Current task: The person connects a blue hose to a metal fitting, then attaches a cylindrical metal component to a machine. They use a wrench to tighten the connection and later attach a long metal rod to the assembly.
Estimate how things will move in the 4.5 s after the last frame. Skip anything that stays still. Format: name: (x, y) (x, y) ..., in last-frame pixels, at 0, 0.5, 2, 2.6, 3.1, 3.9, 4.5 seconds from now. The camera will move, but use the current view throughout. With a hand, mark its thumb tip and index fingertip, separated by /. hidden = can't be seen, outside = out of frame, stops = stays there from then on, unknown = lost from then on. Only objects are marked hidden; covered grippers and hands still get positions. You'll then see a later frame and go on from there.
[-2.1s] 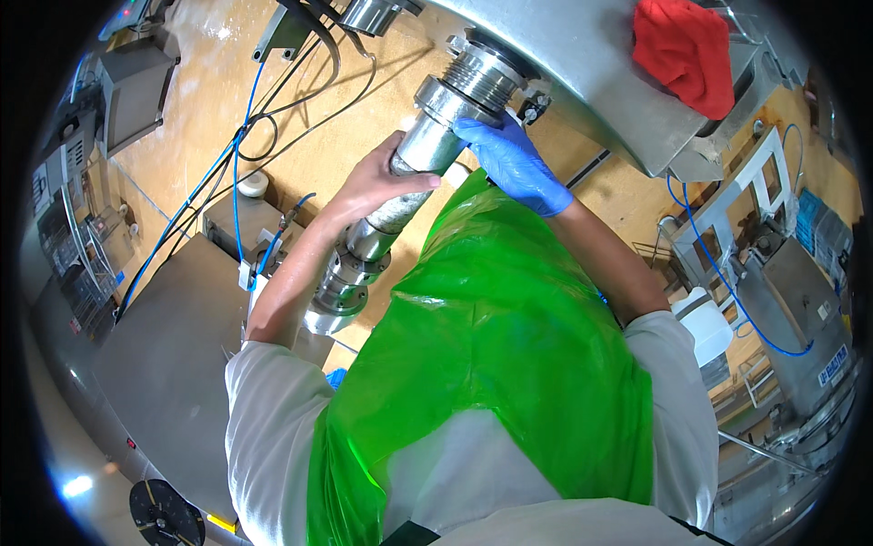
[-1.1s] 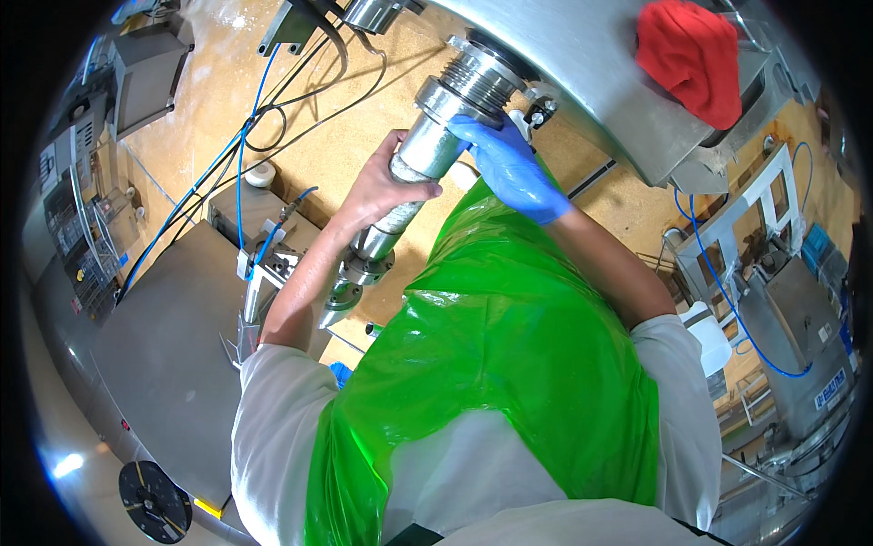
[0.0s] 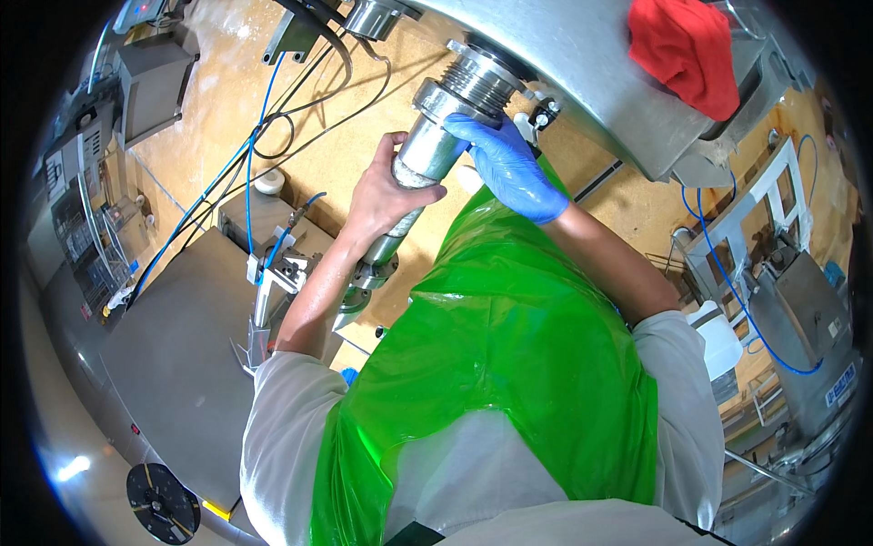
right hand: (456, 127)/(449, 110) (458, 123)/(449, 106) (450, 125)/(449, 107) (454, 116)/(444, 103) (497, 130)/(475, 113) (462, 125)/(453, 105) (474, 120)/(458, 97)

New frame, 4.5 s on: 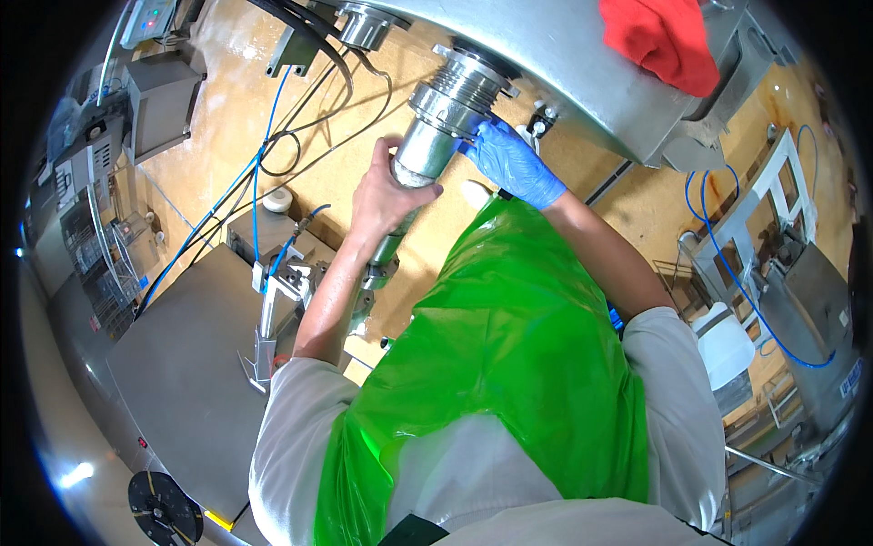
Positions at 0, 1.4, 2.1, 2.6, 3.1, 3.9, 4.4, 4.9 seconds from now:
steel pipe with taped middle and coupling nuts: (409, 188) (404, 205) stops
left hand: (434, 188)/(400, 147) (433, 189)/(432, 173) (437, 189)/(433, 165) (441, 183)/(433, 159) stops
right hand: (468, 121)/(453, 100) (446, 131)/(438, 118) (443, 124)/(441, 111) (444, 121)/(440, 107) (432, 110)/(428, 107) (453, 121)/(437, 104) (454, 117)/(438, 106) (489, 119)/(465, 112)

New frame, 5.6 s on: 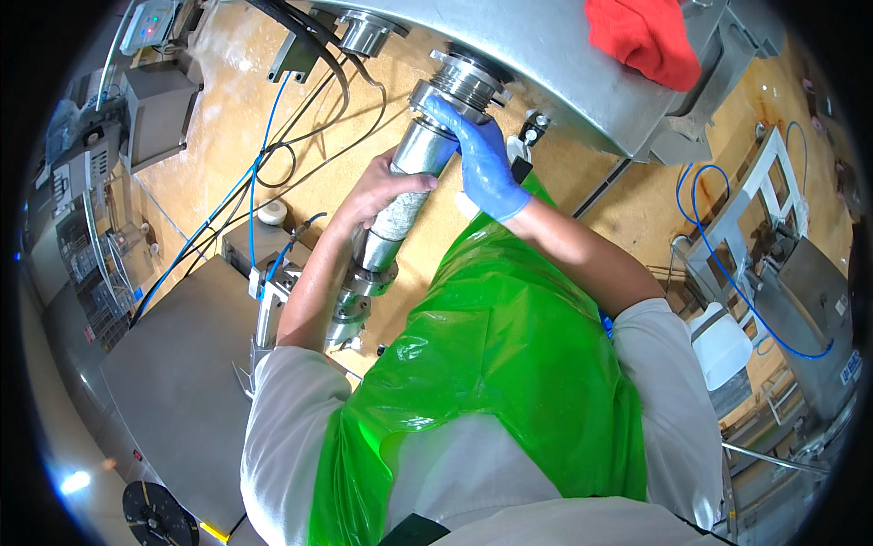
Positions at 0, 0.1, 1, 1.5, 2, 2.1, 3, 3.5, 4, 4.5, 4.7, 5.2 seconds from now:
steel pipe with taped middle and coupling nuts: (402, 205) (401, 206) (391, 211) (407, 202) (412, 196) (413, 194) (391, 257) (385, 250) (389, 235) (391, 234) (388, 234) (378, 241)
left hand: (435, 184)/(424, 163) (436, 186)/(426, 163) (445, 181)/(442, 154) (453, 166)/(451, 137) (458, 151)/(448, 130) (457, 150)/(447, 127) (424, 202)/(420, 186) (400, 190)/(391, 182) (410, 174)/(397, 171) (409, 174)/(399, 165) (406, 175)/(398, 165) (393, 197)/(398, 185)
right hand: (450, 109)/(435, 105) (462, 113)/(442, 110) (471, 104)/(447, 90) (480, 80)/(450, 79) (483, 79)/(446, 83) (488, 82)/(446, 90) (389, 271)/(322, 237) (389, 267)/(333, 229) (386, 264)/(332, 222) (387, 266)/(334, 225) (386, 266)/(333, 227) (331, 239)/(340, 215)

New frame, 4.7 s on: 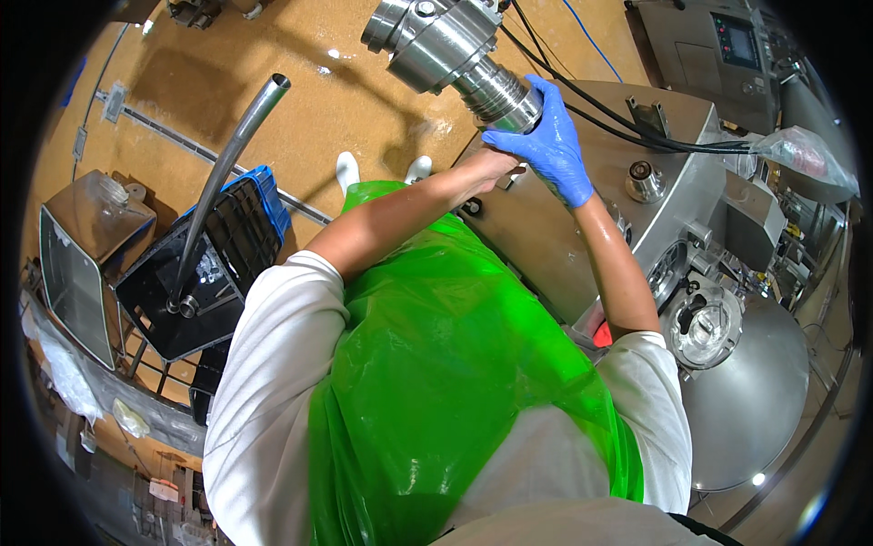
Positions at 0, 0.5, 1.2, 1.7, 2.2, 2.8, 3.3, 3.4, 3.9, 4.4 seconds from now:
long flat steel hook wrench: hidden hidden hidden hidden hidden hidden (575, 370) (581, 391) (578, 315) (582, 322)
left hand: (534, 154)/(535, 142) (546, 160)/(546, 159) (541, 158)/(542, 156) (525, 153)/(527, 150) (515, 138)/(509, 129) (507, 224)/(505, 207) (524, 348)/(543, 329) (549, 382)/(568, 363) (629, 286)/(618, 297) (610, 264)/(606, 275)
right hand: (490, 138)/(532, 83) (532, 83)/(521, 79) (500, 109)/(513, 74) (646, 209)/(662, 183) (592, 390)/(591, 390) (578, 354)/(590, 340) (557, 386)/(562, 383) (550, 397)/(555, 396) (539, 335)/(549, 318) (590, 352)/(593, 333)

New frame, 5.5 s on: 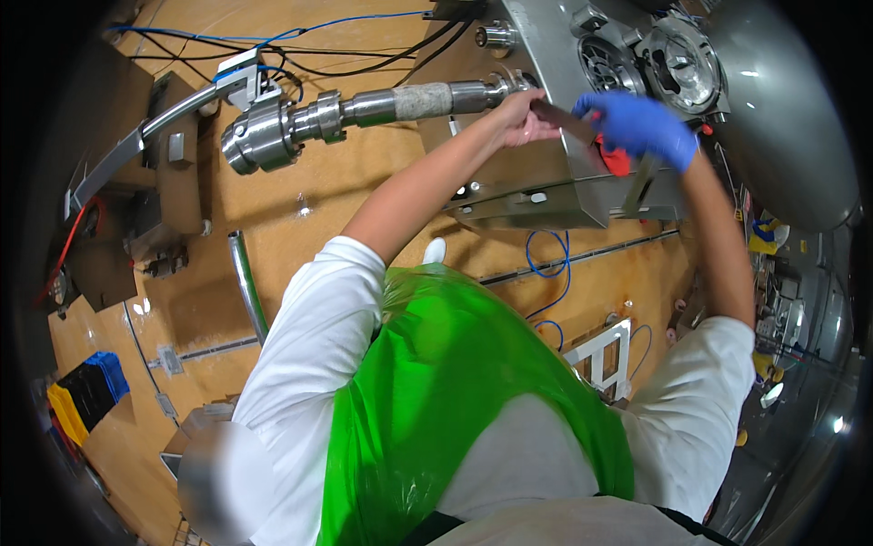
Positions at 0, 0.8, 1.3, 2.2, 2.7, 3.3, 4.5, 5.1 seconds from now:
long flat steel hook wrench: (580, 130) (516, 181) (571, 156) (502, 191) (534, 176) (498, 187) (571, 151) (569, 147)
left hand: (541, 89)/(553, 111) (513, 145)/(510, 151) (547, 110)/(557, 129) (511, 152)/(500, 150) (534, 140)/(527, 152) (510, 156)/(495, 152) (508, 101)/(500, 91) (487, 118)/(486, 120)
right hand: (596, 130)/(582, 116) (528, 234)/(532, 214) (595, 161)/(578, 141) (500, 212)/(504, 196) (549, 208)/(548, 200) (493, 210)/(496, 202) (570, 169)/(556, 162) (575, 146)/(556, 148)

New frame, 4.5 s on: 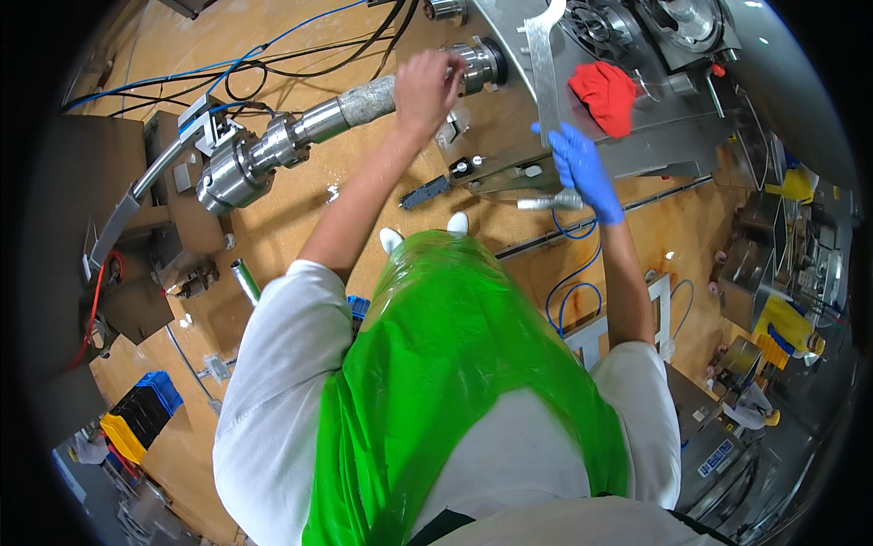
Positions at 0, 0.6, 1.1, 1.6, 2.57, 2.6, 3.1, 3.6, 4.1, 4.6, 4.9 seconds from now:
long flat steel hook wrench: (550, 116) (547, 111) (545, 105) (545, 103) (537, 141) (540, 140) (507, 154) (518, 149) (486, 147) (530, 139) (517, 150)
left hand: (466, 75)/(454, 66) (454, 96)/(455, 97) (441, 91)/(435, 85) (427, 84)/(420, 75) (494, 94)/(495, 114) (501, 93)/(498, 116) (496, 113)/(482, 124) (500, 101)/(492, 118) (488, 119)/(471, 119) (503, 88)/(496, 112) (500, 97)/(493, 120)
right hand: (550, 138)/(536, 132) (553, 110)/(533, 115) (555, 113)/(533, 114) (556, 110)/(534, 115) (564, 166)/(565, 163) (565, 166)/(566, 163) (514, 190)/(519, 180) (535, 183)/(535, 169) (484, 173)/(491, 160) (547, 166)/(550, 160) (533, 181)/(536, 174)

